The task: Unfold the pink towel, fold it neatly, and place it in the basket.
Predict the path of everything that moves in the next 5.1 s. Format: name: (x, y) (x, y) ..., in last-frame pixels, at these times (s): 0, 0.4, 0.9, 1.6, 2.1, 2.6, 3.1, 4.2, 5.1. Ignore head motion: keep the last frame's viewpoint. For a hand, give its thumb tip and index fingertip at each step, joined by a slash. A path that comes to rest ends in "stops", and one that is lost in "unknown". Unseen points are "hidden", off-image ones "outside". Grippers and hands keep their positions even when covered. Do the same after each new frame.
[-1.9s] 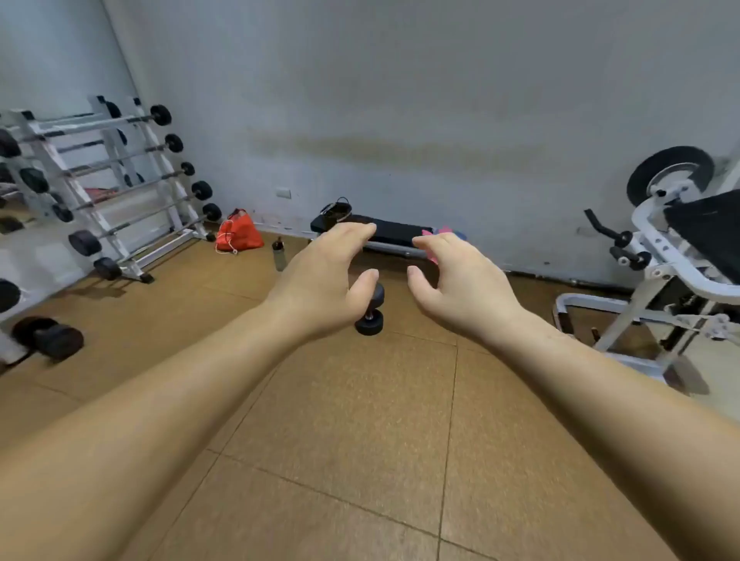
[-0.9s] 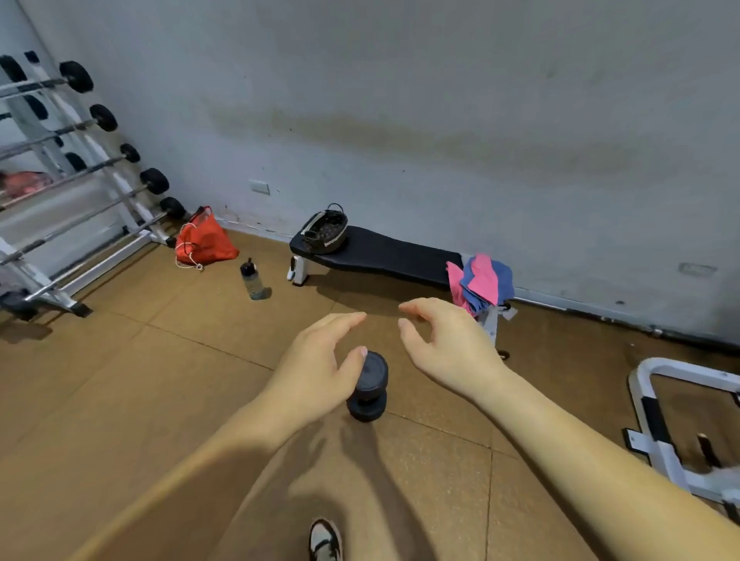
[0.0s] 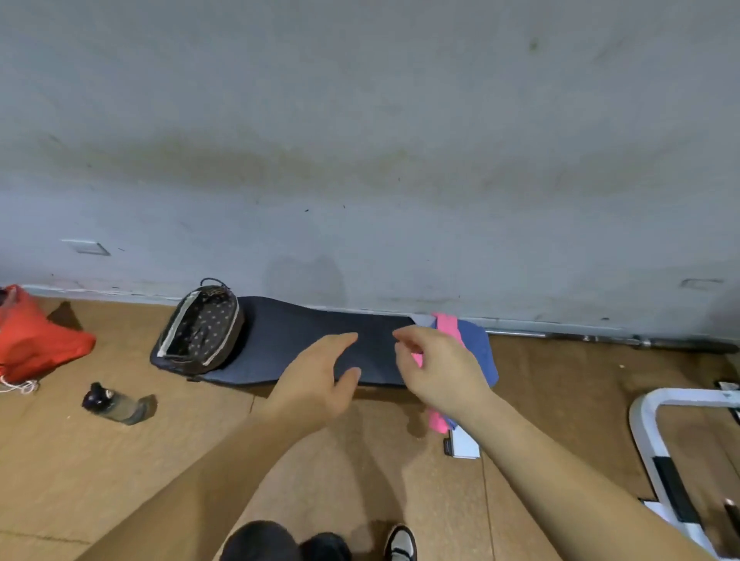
pink towel: (449, 327) (449, 327) (450, 331) (443, 351) (379, 342) (343, 331) (349, 355) (342, 329) (334, 326)
left hand: (357, 369)/(353, 332) (349, 273)/(356, 260) (391, 317)/(397, 308) (398, 334)/(404, 317) (346, 325)/(349, 326) (300, 329)/(310, 328) (277, 325)/(285, 328) (294, 351)/(284, 337) (285, 351)/(285, 345)
right hand: (403, 345)/(394, 332) (389, 277)/(384, 275) (429, 325)/(436, 323) (432, 311)/(427, 314) (369, 320)/(373, 321) (373, 327)/(363, 323) (368, 316)/(368, 329) (318, 355)/(324, 342) (328, 339)/(329, 342)

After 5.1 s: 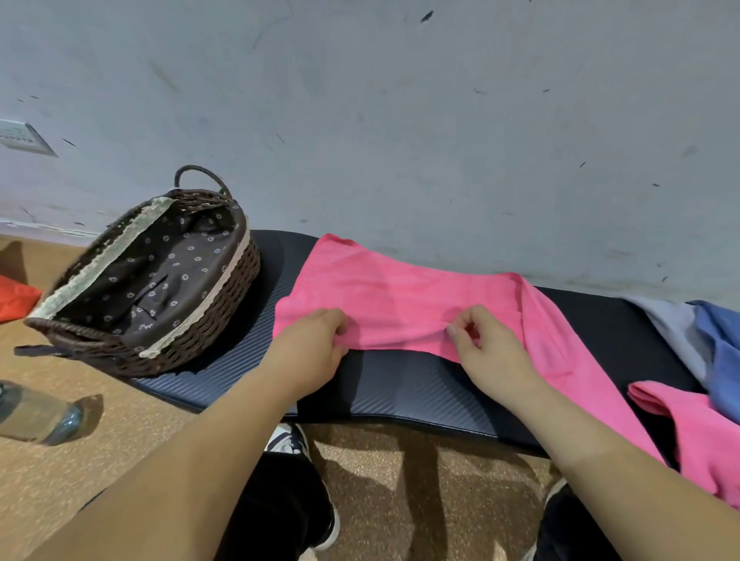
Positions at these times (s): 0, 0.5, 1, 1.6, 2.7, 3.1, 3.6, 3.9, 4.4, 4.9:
pink towel: (434, 307) (410, 324) (424, 327) (379, 325) (516, 366) (461, 326) (433, 336) (427, 335) (427, 334) (439, 353)
left hand: (342, 348)/(343, 333) (299, 373)/(303, 379) (358, 342)/(341, 298) (465, 335)/(462, 310) (617, 276)/(616, 262) (550, 383)/(531, 328) (525, 379)/(517, 325) (512, 411)/(512, 347) (523, 391)/(510, 328) (650, 466)/(639, 437)
right hand: (452, 330)/(456, 336) (418, 360)/(424, 351) (377, 422)/(386, 343) (538, 406)/(581, 425) (657, 376)/(656, 382) (587, 404)/(572, 376) (554, 450)/(545, 417) (585, 459)/(572, 460) (583, 376)/(587, 357) (612, 310)/(620, 310)

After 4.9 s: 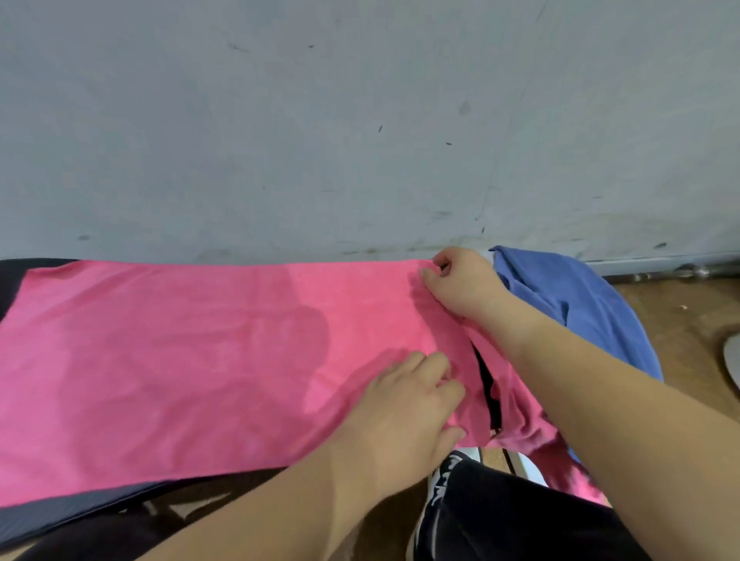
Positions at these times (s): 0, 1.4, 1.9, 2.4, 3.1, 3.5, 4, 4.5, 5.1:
pink towel: (249, 370) (259, 354) (192, 397) (171, 412) (161, 402) (162, 392) (202, 400) (206, 400) (187, 402)
left hand: (461, 428)/(452, 400) (290, 410)/(254, 437) (78, 433)/outside (14, 466)/outside outside (30, 444)/outside (64, 428)/(31, 451) (62, 432)/(32, 449) (4, 442)/outside
right hand: (424, 272)/(434, 270) (322, 214)/(311, 198) (192, 274)/(179, 263) (119, 290)/(104, 293) (99, 290)/(83, 261) (197, 362)/(220, 306) (182, 307)/(191, 297) (167, 270)/(152, 270) (150, 261)/(148, 263)

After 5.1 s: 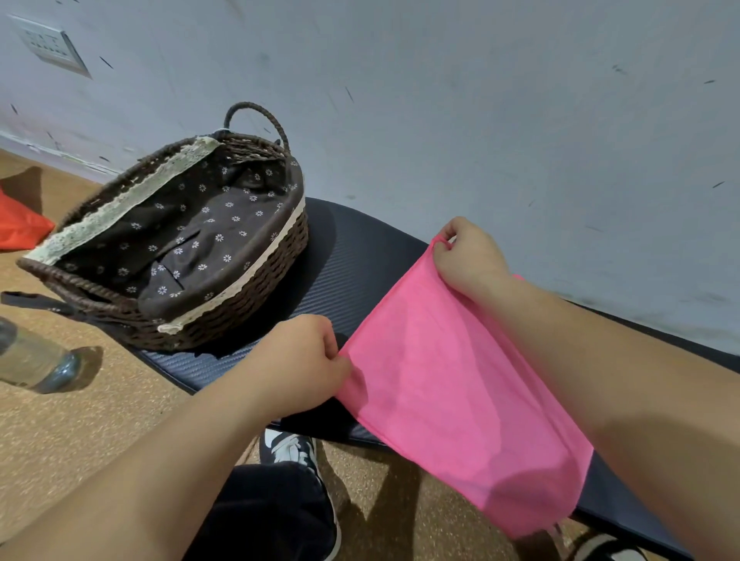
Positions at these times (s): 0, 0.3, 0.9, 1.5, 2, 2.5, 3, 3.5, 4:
pink towel: (457, 387) (468, 391) (448, 378) (531, 404) (564, 390) (596, 413) (592, 436) (564, 407) (547, 404)
left hand: (342, 354)/(331, 361) (372, 370)/(341, 362) (332, 321)/(335, 302) (508, 389)/(480, 324) (556, 435)/(535, 387) (500, 482)/(501, 483) (467, 432)/(488, 445) (470, 317)/(471, 321) (473, 366)/(458, 332)
right hand: (444, 245)/(439, 245) (447, 246)/(453, 231) (514, 353)/(529, 307) (588, 443)/(626, 391) (575, 439)/(602, 380) (611, 554)/(644, 506) (720, 542)/(733, 560) (672, 377)/(674, 378) (648, 363)/(658, 354)

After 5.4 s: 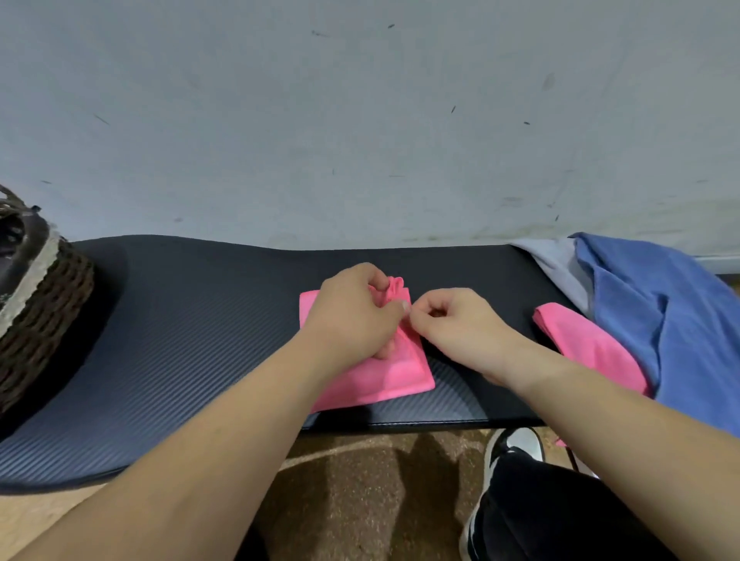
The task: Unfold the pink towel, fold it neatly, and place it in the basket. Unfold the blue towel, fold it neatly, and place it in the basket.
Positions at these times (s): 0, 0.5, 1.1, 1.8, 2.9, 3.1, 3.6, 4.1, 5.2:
pink towel: (376, 364) (367, 348) (354, 344) (380, 333) (290, 316) (180, 317) outside outside outside
left hand: (398, 302)/(391, 295) (350, 357)/(339, 319) (326, 335)/(304, 340) (402, 321)/(384, 328) (263, 339)/(246, 311) (123, 318)/(112, 295) outside outside (203, 254)/(219, 232)
right hand: (408, 311)/(417, 335) (376, 319)/(411, 310) (370, 363)/(369, 299) (403, 324)/(391, 305) (332, 315)/(325, 306) (232, 327)/(244, 330) outside outside (236, 257)/(265, 283)

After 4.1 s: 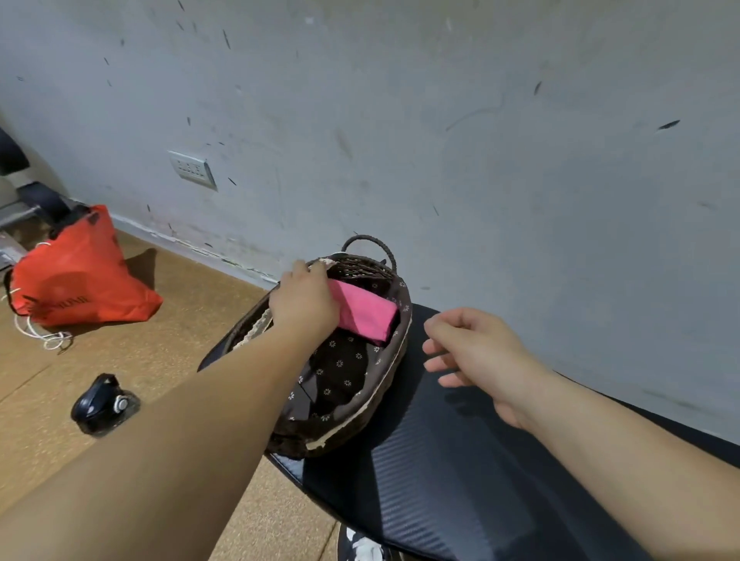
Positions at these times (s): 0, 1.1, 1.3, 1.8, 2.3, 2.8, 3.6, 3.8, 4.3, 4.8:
left hand: (330, 301)/(319, 278) (683, 447)/(700, 429) outside outside outside outside outside outside (514, 399)/(530, 404) (537, 459)/(522, 421)
right hand: (427, 321)/(425, 326) outside outside outside outside unknown

